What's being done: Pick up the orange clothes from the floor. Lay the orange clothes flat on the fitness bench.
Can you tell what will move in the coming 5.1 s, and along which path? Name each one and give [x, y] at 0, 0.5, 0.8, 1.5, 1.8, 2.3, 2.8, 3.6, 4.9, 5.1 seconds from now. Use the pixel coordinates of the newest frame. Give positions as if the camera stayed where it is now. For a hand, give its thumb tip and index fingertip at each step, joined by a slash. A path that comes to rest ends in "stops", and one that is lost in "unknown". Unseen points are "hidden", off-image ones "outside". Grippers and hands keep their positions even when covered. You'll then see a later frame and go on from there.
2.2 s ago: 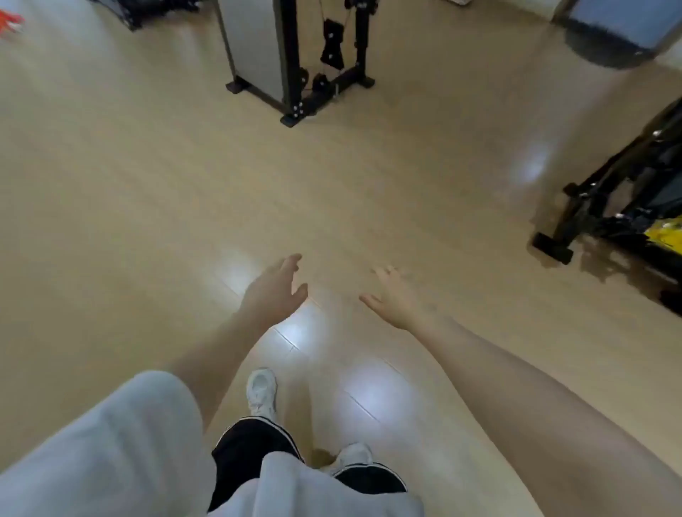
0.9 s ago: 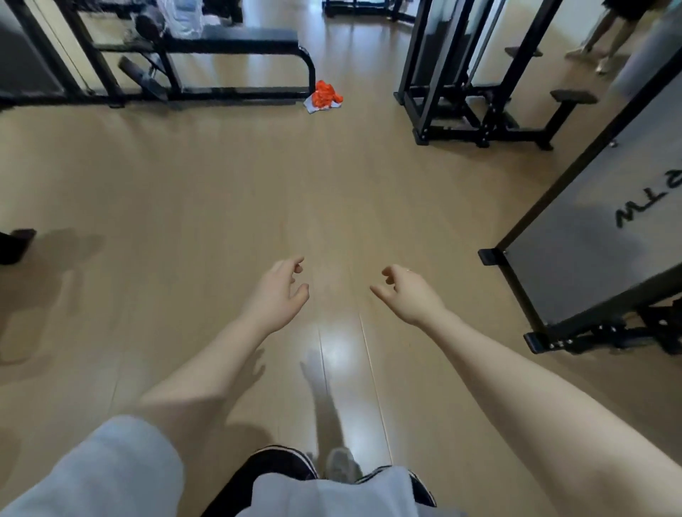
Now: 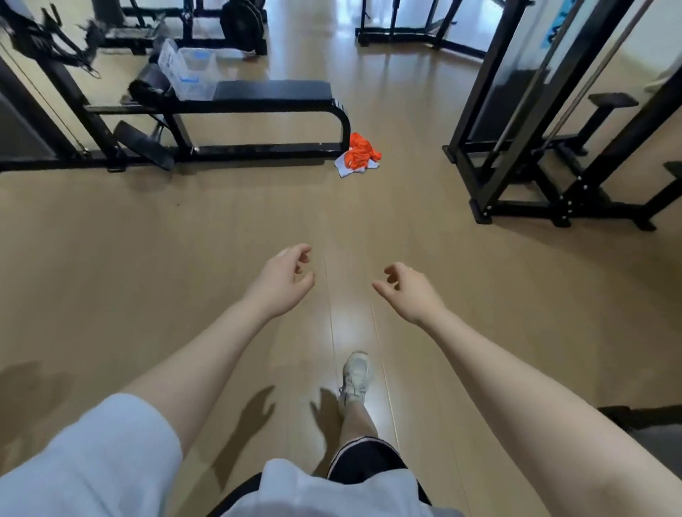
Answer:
orange tank top: [360, 152] [360, 152] [360, 152] [360, 152] [360, 152] [360, 152] [365, 122] [384, 30] [390, 30] [390, 36]
left hand: [311, 270]/[308, 246] [313, 124]/[310, 114] [309, 86]/[306, 81] [363, 41]/[361, 41] [365, 75]/[363, 78] [358, 141]/[358, 141] [364, 126]/[363, 126] [382, 17]/[380, 13] outside [386, 5]/[381, 14]
right hand: [373, 281]/[385, 272] [372, 122]/[378, 124] [353, 87]/[360, 91] [386, 57]/[389, 62] [378, 93]/[381, 97] [363, 155]/[366, 158] [367, 123]/[368, 125] [395, 19]/[398, 12] [425, 24]/[421, 26] [427, 14]/[419, 16]

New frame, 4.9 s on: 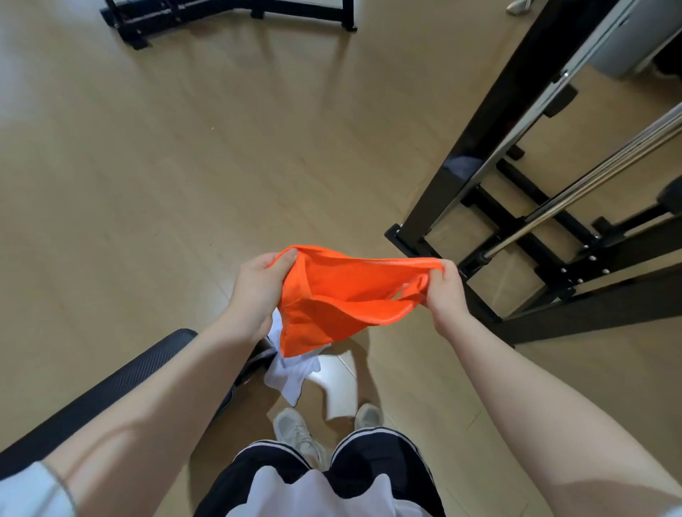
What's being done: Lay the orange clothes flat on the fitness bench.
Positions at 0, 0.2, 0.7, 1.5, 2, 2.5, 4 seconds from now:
orange tank top: [343, 297] [346, 309] [395, 342] [442, 381] [408, 383] [341, 401] [291, 393]
left hand: [297, 252]/[306, 263] [309, 256]/[307, 286] [409, 289]/[411, 274] [489, 348]/[487, 338] [423, 358]/[428, 366] [353, 354]/[362, 377] [274, 343]/[281, 344]
right hand: [437, 266]/[423, 267] [439, 251]/[427, 271] [440, 311]/[441, 281] [479, 336]/[485, 321] [440, 339]/[429, 315] [390, 349]/[380, 329] [338, 353]/[333, 353]

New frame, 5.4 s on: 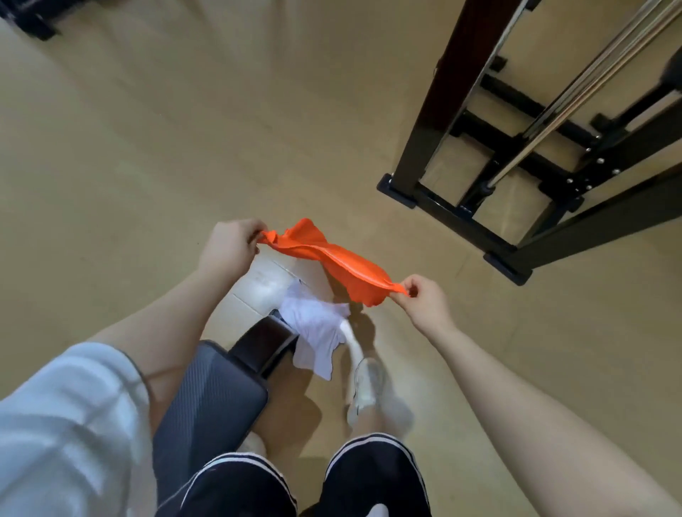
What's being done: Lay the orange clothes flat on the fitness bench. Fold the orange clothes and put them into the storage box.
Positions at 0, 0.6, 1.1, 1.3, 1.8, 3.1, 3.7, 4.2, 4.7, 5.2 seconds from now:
orange tank top: [336, 263] [199, 400] outside outside outside [146, 505] [111, 515] [119, 504] [139, 485] [137, 475]
left hand: [247, 234]/[263, 244] [103, 419]/[114, 418] outside outside outside outside outside [188, 478]/[196, 468] [228, 437]/[226, 431] [208, 429]/[206, 416]
right hand: [391, 295]/[400, 298] [221, 466]/[226, 467] outside outside outside [228, 488]/[223, 494] [192, 456]/[191, 460] [272, 411]/[276, 406] [254, 411]/[257, 414] [235, 382]/[242, 367]

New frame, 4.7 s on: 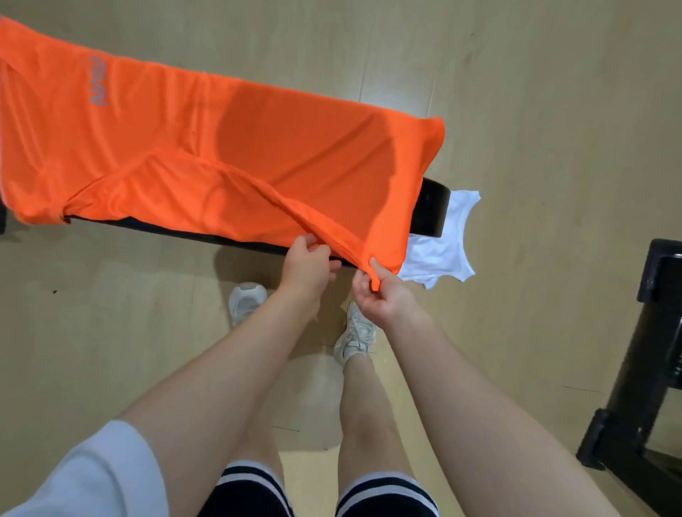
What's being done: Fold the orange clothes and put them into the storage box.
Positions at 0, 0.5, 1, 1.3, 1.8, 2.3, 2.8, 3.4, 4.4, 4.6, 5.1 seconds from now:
orange tank top: [218, 160] [226, 150] [228, 154] [227, 158] [232, 158] [230, 161] [230, 161] [211, 159] [224, 179] [225, 196] [215, 167]
left hand: [325, 246]/[325, 235] [327, 215]/[333, 198] [334, 256]/[347, 239] [355, 254]/[360, 211] [370, 251]/[363, 209] [297, 267]/[297, 237] [77, 246]/[91, 243] [6, 215]/outside [130, 51]/[143, 50] [196, 61]/[205, 62] [200, 47]/[193, 52]
right hand: [363, 258]/[366, 266] [399, 216]/[412, 211] [435, 246]/[428, 247] [410, 246]/[418, 256] [454, 242]/[451, 235] [370, 257]/[361, 252] [132, 242]/[148, 231] [123, 231]/[123, 223] [232, 76]/[232, 77] [253, 87]/[251, 93] [251, 62]/[254, 66]

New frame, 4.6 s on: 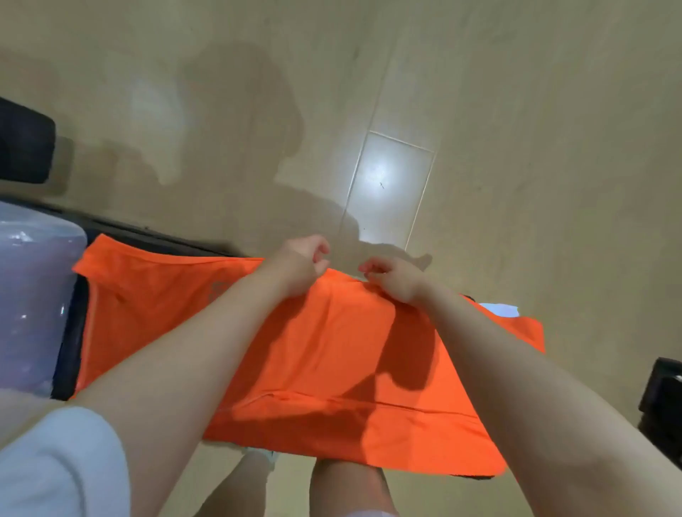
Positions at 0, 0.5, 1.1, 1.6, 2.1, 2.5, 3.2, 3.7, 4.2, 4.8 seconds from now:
orange tank top: [314, 357] [319, 345] [319, 360] [294, 353] [320, 366] [307, 367] [315, 366] [323, 370] [324, 370] [345, 368]
left hand: [325, 258]/[326, 248] [331, 247]/[323, 249] [297, 382]/[296, 342] [466, 317]/[440, 301] [477, 342]/[474, 335] [452, 391]/[461, 353] [475, 405]/[484, 383] [465, 404]/[447, 402] [474, 390]/[461, 368] [356, 367]/[346, 361]
right hand: [371, 275]/[361, 269] [378, 261]/[376, 256] [424, 378]/[414, 342] [481, 299]/[477, 304] [516, 331]/[513, 335] [502, 362]/[494, 341] [531, 354]/[533, 366] [545, 345]/[567, 372] [563, 369]/[552, 385] [527, 395]/[550, 375]

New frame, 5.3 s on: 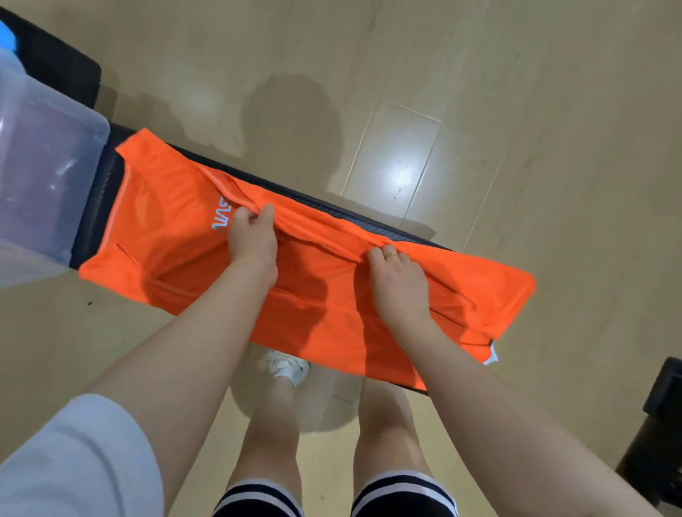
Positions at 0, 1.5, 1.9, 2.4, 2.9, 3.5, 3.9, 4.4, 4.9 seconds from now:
orange tank top: [304, 275] [232, 264] [248, 276] [191, 265] [119, 307] [308, 293] [329, 296] [337, 288] [342, 284]
left hand: [272, 208]/[272, 218] [123, 197]/[131, 173] [113, 267]/[107, 273] [80, 236]/[57, 238] outside [287, 315]/[280, 317] [312, 332]/[305, 329] [351, 349]/[347, 352] [456, 410]/[446, 390]
right hand: [382, 276]/[377, 273] [194, 163]/[192, 152] [118, 150]/[129, 141] [120, 154]/[96, 144] [18, 134]/[2, 128] [344, 224]/[320, 225] [358, 231]/[353, 218] [414, 247]/[406, 240] [514, 306]/[514, 298]

